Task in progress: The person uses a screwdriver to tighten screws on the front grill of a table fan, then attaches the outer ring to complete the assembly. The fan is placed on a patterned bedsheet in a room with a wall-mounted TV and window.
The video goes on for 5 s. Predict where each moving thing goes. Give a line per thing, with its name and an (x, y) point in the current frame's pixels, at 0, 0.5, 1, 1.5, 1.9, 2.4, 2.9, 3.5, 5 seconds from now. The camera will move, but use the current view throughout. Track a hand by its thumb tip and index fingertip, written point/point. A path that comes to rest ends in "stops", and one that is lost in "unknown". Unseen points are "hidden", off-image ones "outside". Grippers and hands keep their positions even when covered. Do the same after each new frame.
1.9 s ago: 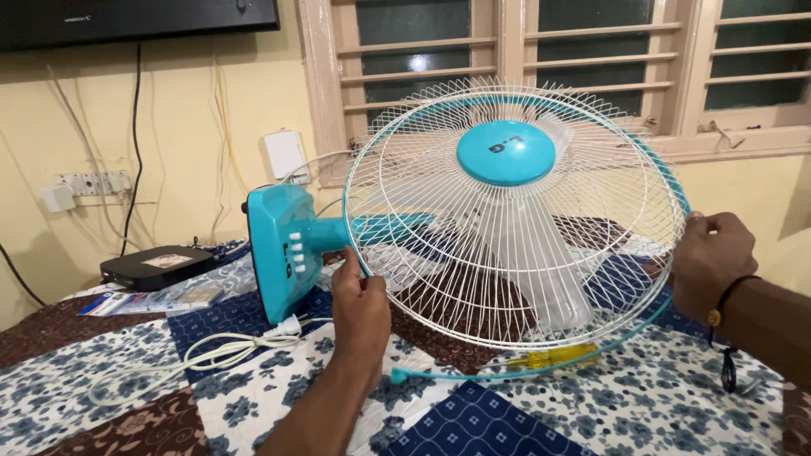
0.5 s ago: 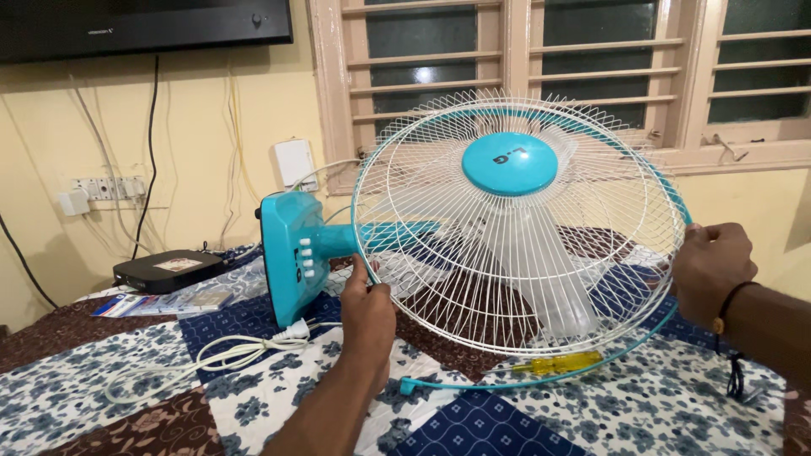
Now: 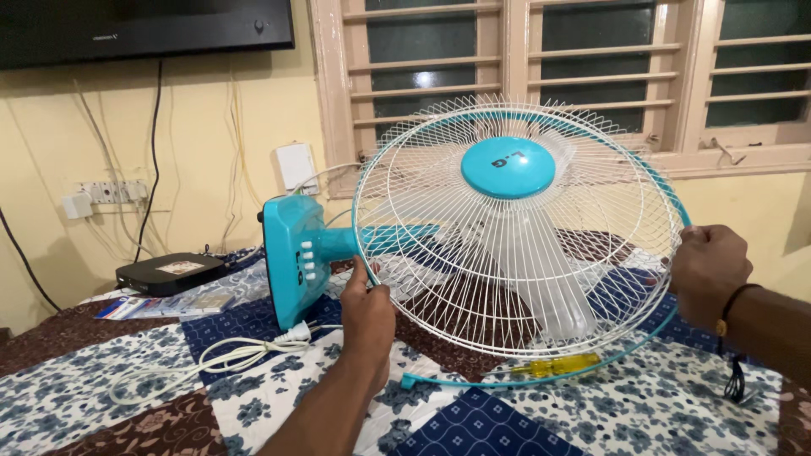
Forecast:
teal plastic outer ring: (613, 360) (610, 357) (614, 354) (617, 358) (619, 359) (620, 363) (620, 367) (619, 365) (622, 391)
right hand: (689, 227)/(685, 241) (688, 227)/(683, 238) (687, 224)/(685, 235) (678, 226)/(675, 219) (677, 228)/(682, 212) (678, 232)/(680, 217) (673, 230)/(682, 222) (678, 234)/(686, 227) (679, 243)/(675, 242)

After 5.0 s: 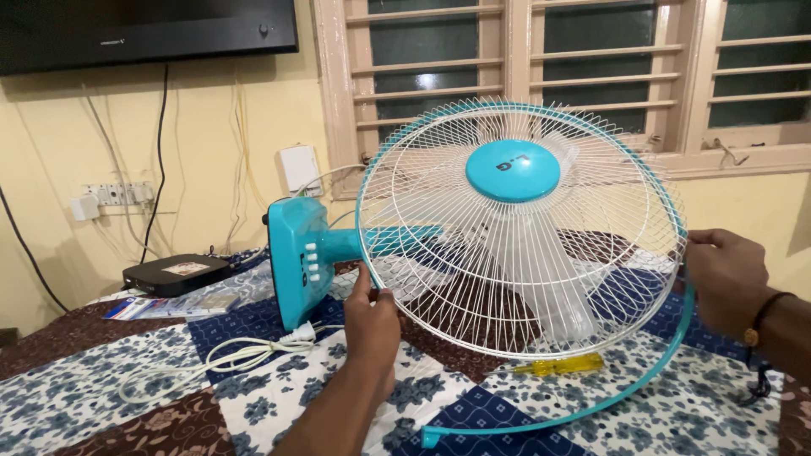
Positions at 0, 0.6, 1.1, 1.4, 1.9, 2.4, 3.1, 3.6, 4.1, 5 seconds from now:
teal plastic outer ring: (626, 393) (616, 381) (615, 375) (614, 374) (614, 374) (613, 374) (614, 367) (614, 366) (613, 367) (611, 360)
left hand: (387, 299)/(363, 267) (386, 296)/(380, 285) (389, 291)/(383, 284) (389, 288)/(382, 282) (386, 289)/(388, 287) (393, 295)/(382, 283) (394, 290)/(385, 276) (396, 290)/(385, 274) (393, 290)/(387, 283) (405, 301)/(390, 287)
right hand: (683, 245)/(679, 244) (682, 249)/(672, 249) (684, 247)/(677, 248) (688, 249)/(674, 245) (689, 250)/(670, 250) (686, 294)/(674, 267) (685, 245)/(676, 238) (690, 247)/(675, 240) (691, 261)/(669, 254) (693, 260)/(678, 254)

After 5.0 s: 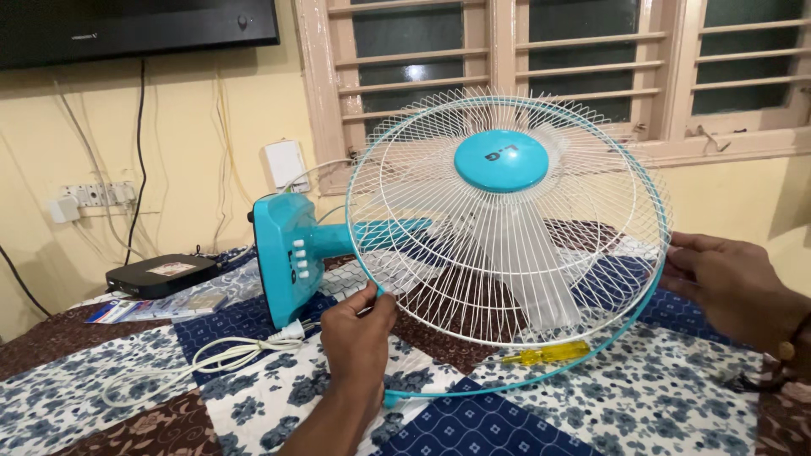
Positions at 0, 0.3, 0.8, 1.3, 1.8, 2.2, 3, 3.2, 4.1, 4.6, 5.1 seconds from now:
teal table fan with white wire grill: (484, 224) (485, 225) (484, 230) (483, 227) (486, 227) (487, 227) (490, 229) (494, 231) (473, 205) (468, 204) (458, 212)
teal plastic outer ring: (597, 350) (598, 349) (600, 341) (595, 332) (597, 333) (597, 333) (596, 338) (599, 341) (564, 249) (553, 254) (533, 269)
small metal screw: hidden hidden hidden hidden hidden hidden hidden hidden (748, 383) (729, 383) (708, 384)
left hand: (392, 297)/(377, 283) (449, 333)/(364, 296) (428, 383)/(359, 296) (401, 335)/(371, 288) (398, 315)/(374, 283) (400, 311)/(378, 295) (397, 299)/(377, 302) (400, 298)/(377, 302) (424, 240)/(408, 244) (415, 245)/(397, 243) (406, 254)/(386, 252)
right hand: (676, 250)/(662, 244) (679, 248)/(659, 245) (674, 251)/(659, 246) (675, 251)/(659, 246) (689, 272)/(670, 245) (682, 273)/(670, 241) (648, 312)/(641, 327) (615, 291)/(608, 320) (647, 193)/(631, 223) (692, 298)/(675, 307) (729, 384)/(709, 373)

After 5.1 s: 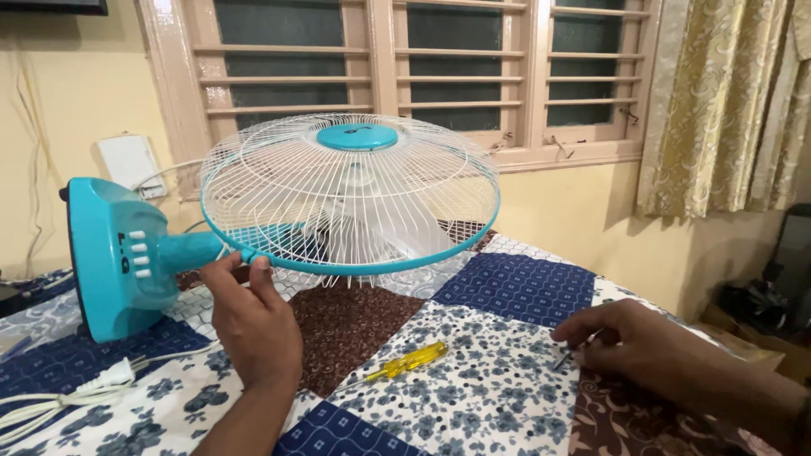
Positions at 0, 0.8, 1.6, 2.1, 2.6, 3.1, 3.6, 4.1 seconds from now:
teal table fan with white wire grill: (323, 206) (343, 202) (345, 188) stops
teal plastic outer ring: (405, 265) (366, 273) (444, 226) (438, 230) (435, 232) (436, 233) stops
small metal screw: (561, 360) hidden (309, 240) (296, 241) (289, 248) (282, 246) (287, 244) (282, 252)
left hand: (260, 257)/(235, 257) (281, 262)/(266, 265) (293, 221)/(279, 231) (295, 223)/(283, 233) (295, 227)/(284, 235) (288, 225)/(281, 231) (290, 228)/(281, 232) (291, 231)/(282, 236)
right hand: (577, 357)/(563, 349) (379, 293)/(385, 292) (331, 237)/(331, 230) (317, 240)/(319, 233) (306, 238)/(317, 236) (297, 236)/(304, 236) (305, 246)/(311, 237) (299, 245)/(308, 247)

